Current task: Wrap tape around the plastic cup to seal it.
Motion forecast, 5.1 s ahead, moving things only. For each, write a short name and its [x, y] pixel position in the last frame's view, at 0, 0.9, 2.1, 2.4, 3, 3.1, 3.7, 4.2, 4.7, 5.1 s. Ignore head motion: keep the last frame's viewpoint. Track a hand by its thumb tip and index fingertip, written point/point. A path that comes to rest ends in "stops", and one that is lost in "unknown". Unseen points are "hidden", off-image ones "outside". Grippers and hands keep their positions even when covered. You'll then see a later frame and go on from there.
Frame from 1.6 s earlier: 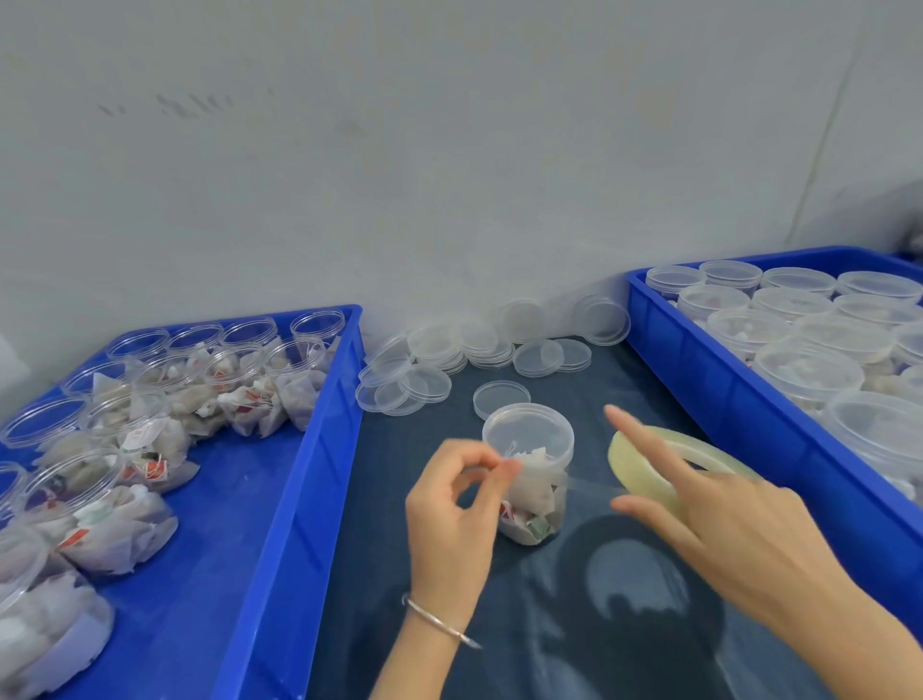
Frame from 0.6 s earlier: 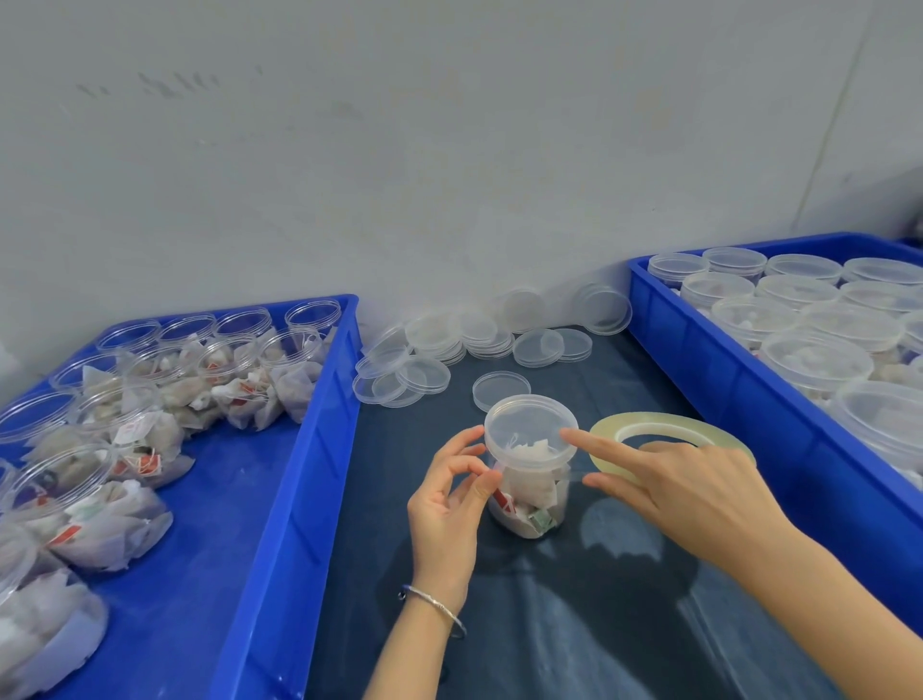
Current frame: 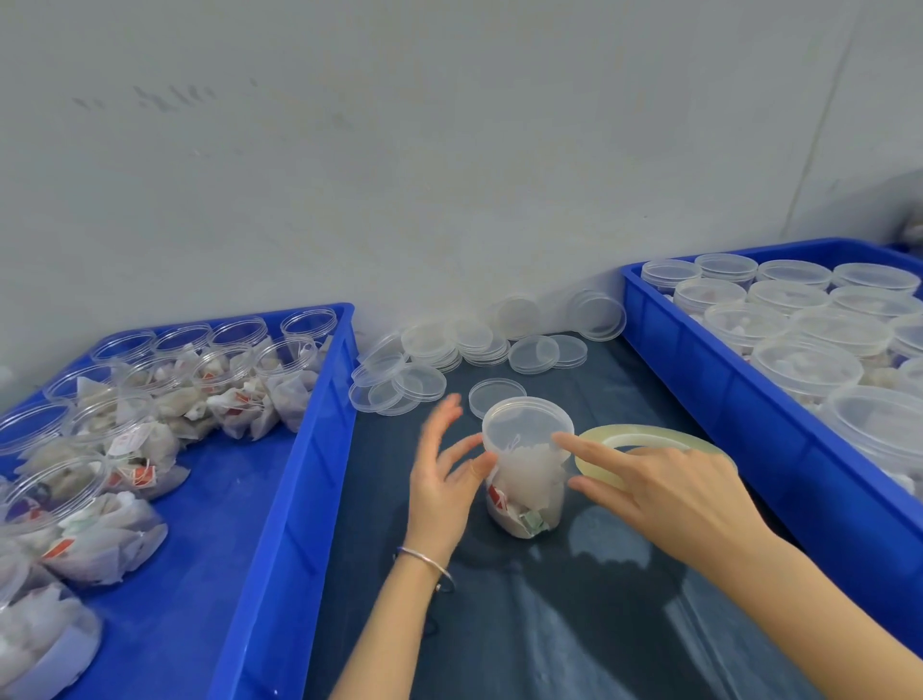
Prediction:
clear lidded plastic cup of tea bags: [526, 468] [529, 476] [526, 487] [514, 500] [520, 517] [520, 515] [503, 487] [512, 483] [510, 480] [511, 475]
yellowish roll of clear tape: [653, 459] [681, 436] [614, 423] [621, 443] [612, 411] [589, 407] [583, 405] [602, 408] [593, 405] [602, 414]
left hand: [490, 454]/[481, 415] [554, 506]/[516, 442] [587, 523]/[501, 428] [554, 513]/[497, 436] [536, 550]/[526, 444] [534, 548]/[532, 434] [499, 485]/[490, 409] [541, 469]/[518, 399] [551, 432]/[520, 394] [554, 430]/[521, 389]
right hand: [569, 483]/[539, 426] [695, 480]/[715, 484] [575, 446]/[593, 444] [596, 489]/[641, 480] [594, 435]/[627, 436] [570, 429]/[604, 431] [557, 444]/[573, 442] [571, 430]/[614, 442] [558, 422]/[602, 439] [559, 427]/[609, 455]

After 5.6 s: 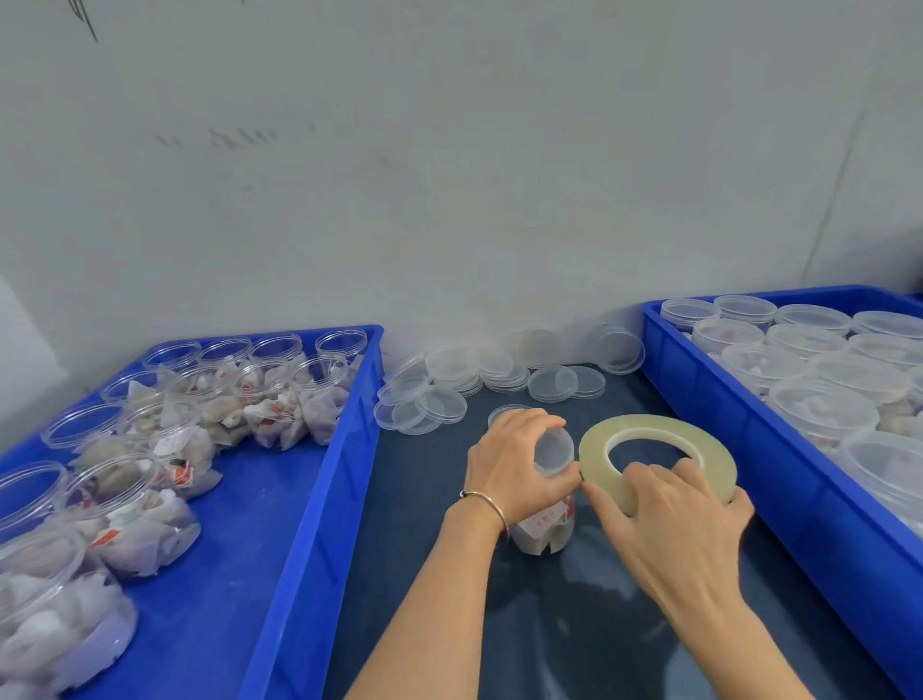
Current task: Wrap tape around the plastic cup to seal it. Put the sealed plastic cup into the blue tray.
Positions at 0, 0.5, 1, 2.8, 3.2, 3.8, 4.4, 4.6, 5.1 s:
clear lidded plastic cup of tea bags: [541, 488] [527, 465] [684, 410] hidden hidden hidden hidden hidden hidden
yellowish roll of clear tape: [656, 463] [632, 498] [622, 512] stops
clear plastic cup of tea bags: [127, 517] [127, 517] [127, 517] [127, 517] [127, 517] [127, 517] [127, 517] [127, 517] [136, 475]
left hand: [580, 466]/[566, 421] [562, 434]/[530, 397] [749, 412]/[665, 339] unknown
right hand: [590, 474]/[632, 511] [583, 507]/[612, 532] [687, 482]/[766, 373] unknown

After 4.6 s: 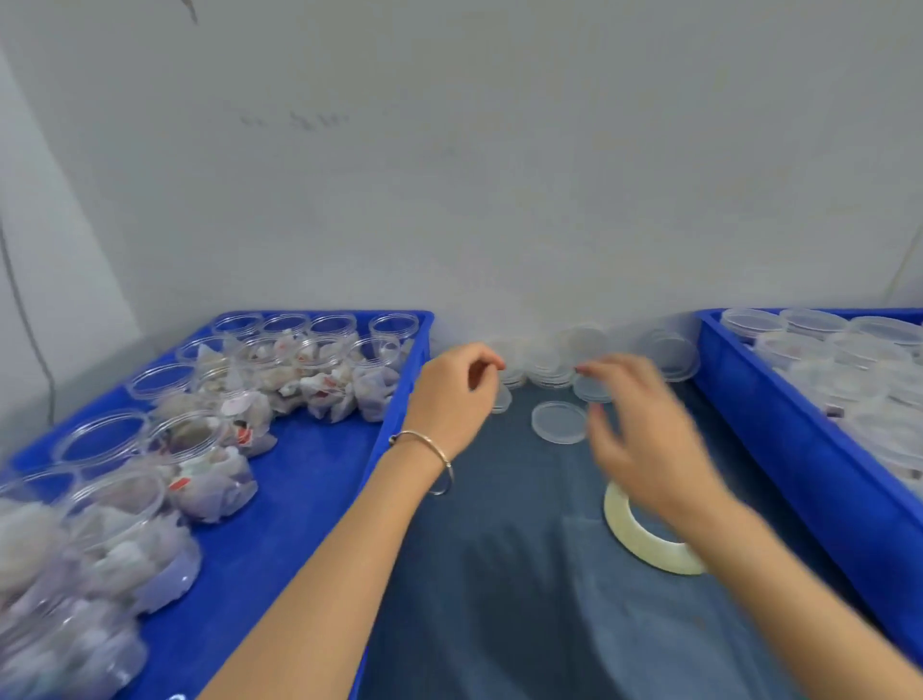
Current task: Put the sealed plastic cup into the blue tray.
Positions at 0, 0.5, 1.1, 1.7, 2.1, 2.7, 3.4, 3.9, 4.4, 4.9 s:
clear plastic cup of tea bags: [202, 468] [213, 429] [265, 423] [547, 459] [557, 508] [558, 507] hidden hidden [556, 514] [556, 511]
round translucent plastic lid: [560, 421] [560, 421] [560, 421] [560, 421] [560, 421] [579, 447] [548, 474] stops
left hand: [477, 372]/[494, 373] [249, 450]/[207, 402] [236, 420]/[259, 413] [564, 476]/[567, 439] [594, 553]/[545, 471] [598, 547]/[542, 470] unknown
right hand: [575, 417]/[560, 373] [326, 493]/[317, 449] [323, 508]/[312, 452] [519, 500]/[552, 434] [612, 486]/[591, 440] [573, 451]/[584, 462] [496, 490]/[532, 448] [513, 503]/[526, 474] [509, 497]/[523, 425] [501, 497]/[511, 429]

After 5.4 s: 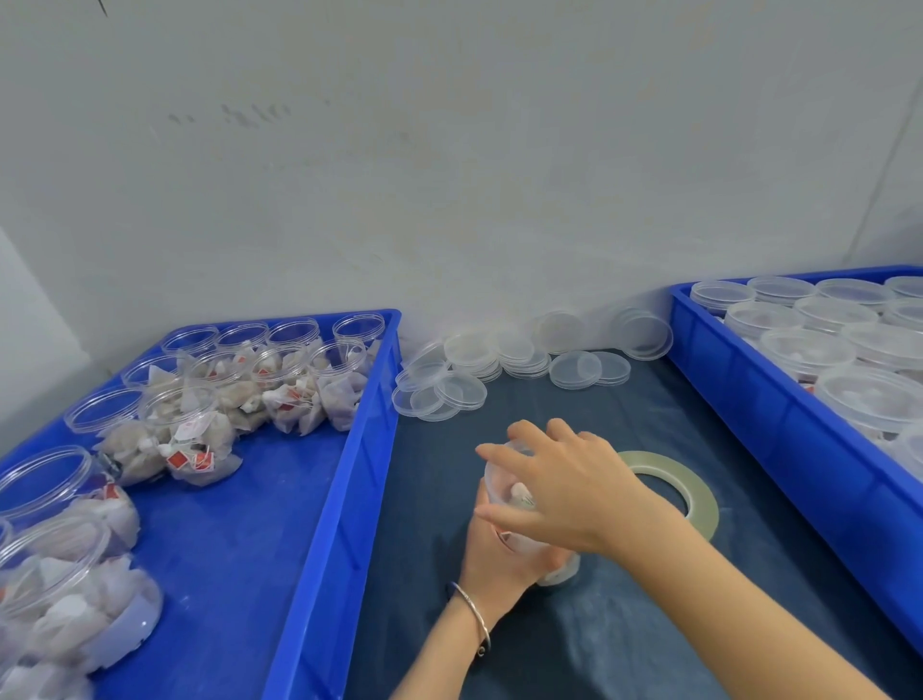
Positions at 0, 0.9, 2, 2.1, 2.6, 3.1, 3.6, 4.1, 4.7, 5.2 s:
yellowish roll of clear tape: [656, 499] [655, 502] [644, 463] [641, 464] [647, 458] [653, 456] [656, 465] [655, 478] [691, 497] [682, 487]
left hand: [578, 539]/[535, 472] [553, 489]/[483, 426] [609, 455]/[612, 441] [604, 452]/[609, 450] [619, 456]/[619, 449] [635, 462]/[639, 473] [642, 466]/[640, 453] [611, 445]/[630, 450] [502, 527]/[502, 533] [502, 519]/[498, 519]
right hand: [476, 505]/[467, 441] [643, 545]/[652, 531] [644, 486]/[649, 507] [643, 493]/[649, 512] [646, 490]/[654, 509] [656, 482]/[658, 498] [665, 499]/[660, 513] [652, 500]/[635, 483] [619, 515]/[589, 468] [610, 505]/[582, 467]

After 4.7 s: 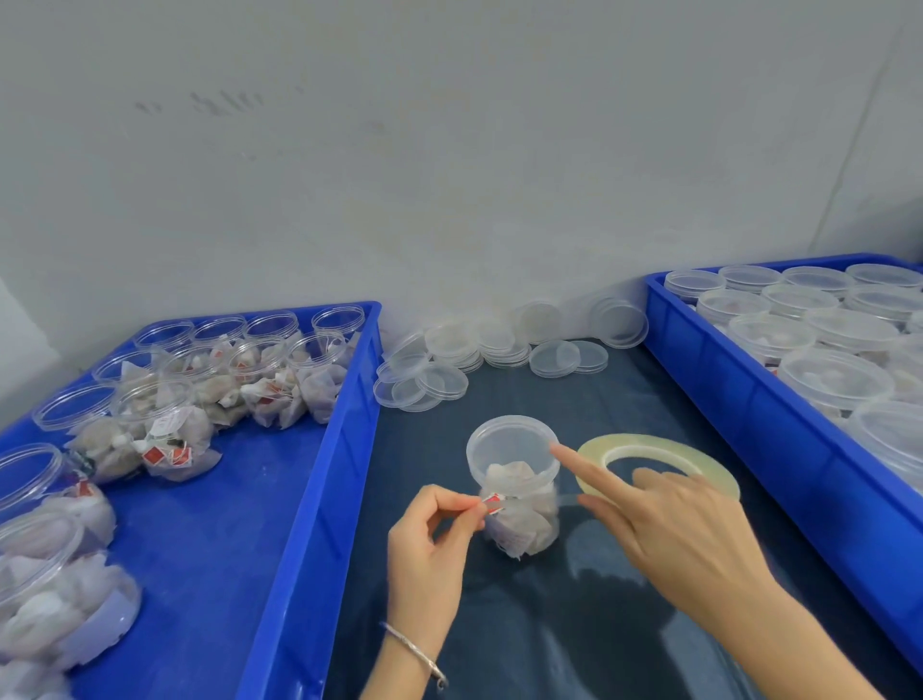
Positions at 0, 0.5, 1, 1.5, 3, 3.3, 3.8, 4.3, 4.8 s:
yellowish roll of clear tape: [658, 473] [651, 464] [640, 461] [639, 464] [609, 377] [568, 383] [586, 402] [623, 428] [634, 410]
left hand: [480, 511]/[480, 515] [480, 503]/[476, 502] [477, 485]/[467, 444] [495, 483]/[488, 456] [545, 509]/[487, 462] [539, 511]/[484, 449] [510, 505]/[473, 417] [563, 488]/[494, 414] [541, 511]/[504, 427]
right hand: [592, 494]/[564, 450] [583, 484]/[558, 450] [578, 478]/[555, 464] [579, 460]/[558, 461] [575, 402]/[617, 408] [537, 406]/[579, 413] [573, 433]/[595, 439] [590, 474]/[631, 464] [629, 441]/[656, 444]

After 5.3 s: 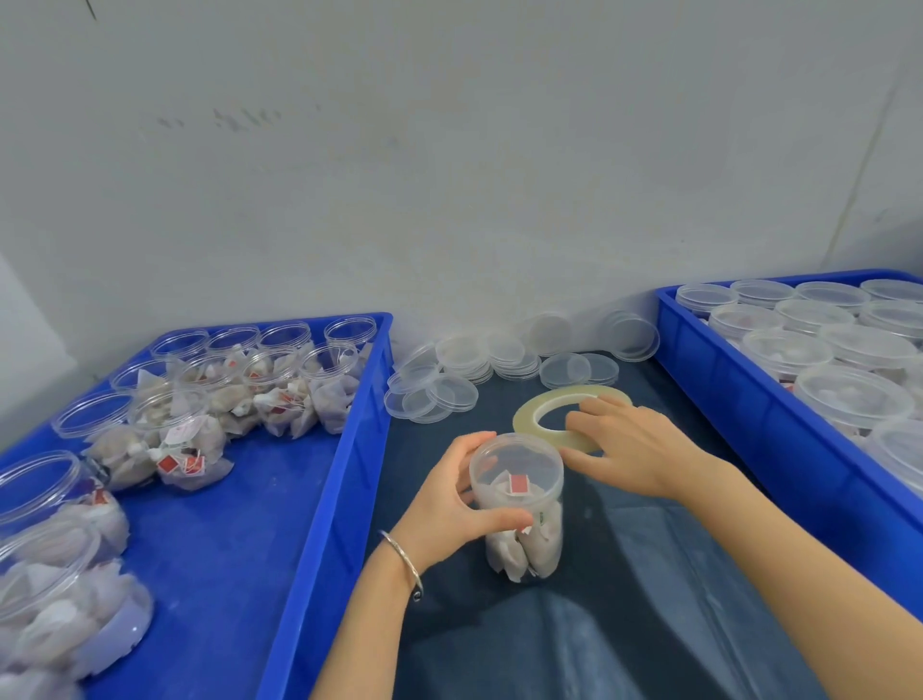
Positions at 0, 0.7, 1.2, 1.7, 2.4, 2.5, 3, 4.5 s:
yellowish roll of clear tape: [573, 419] [606, 431] [595, 424] [597, 423] [614, 429] [627, 432] [650, 451] [648, 423]
clear plastic cup of tea bags: [519, 507] [519, 503] [518, 488] [516, 486] [524, 480] [531, 474] [537, 468] [535, 462]
round translucent plastic lid: [516, 469] [514, 463] [512, 450] [511, 450] [520, 444] [525, 438] [534, 434] [531, 428]
left hand: [527, 525]/[504, 440] [583, 487]/[536, 422] [572, 479]/[555, 430] [565, 448]/[553, 432] [569, 449]/[564, 434] [572, 449]/[569, 432] [584, 444]/[584, 432] [577, 429]/[577, 431]
right hand: [555, 441]/[579, 441] [590, 463]/[620, 462] [575, 442]/[612, 455] [571, 440]/[614, 457] [576, 442]/[619, 468] [580, 443]/[621, 472] [591, 447]/[623, 479] [593, 427]/[636, 452]

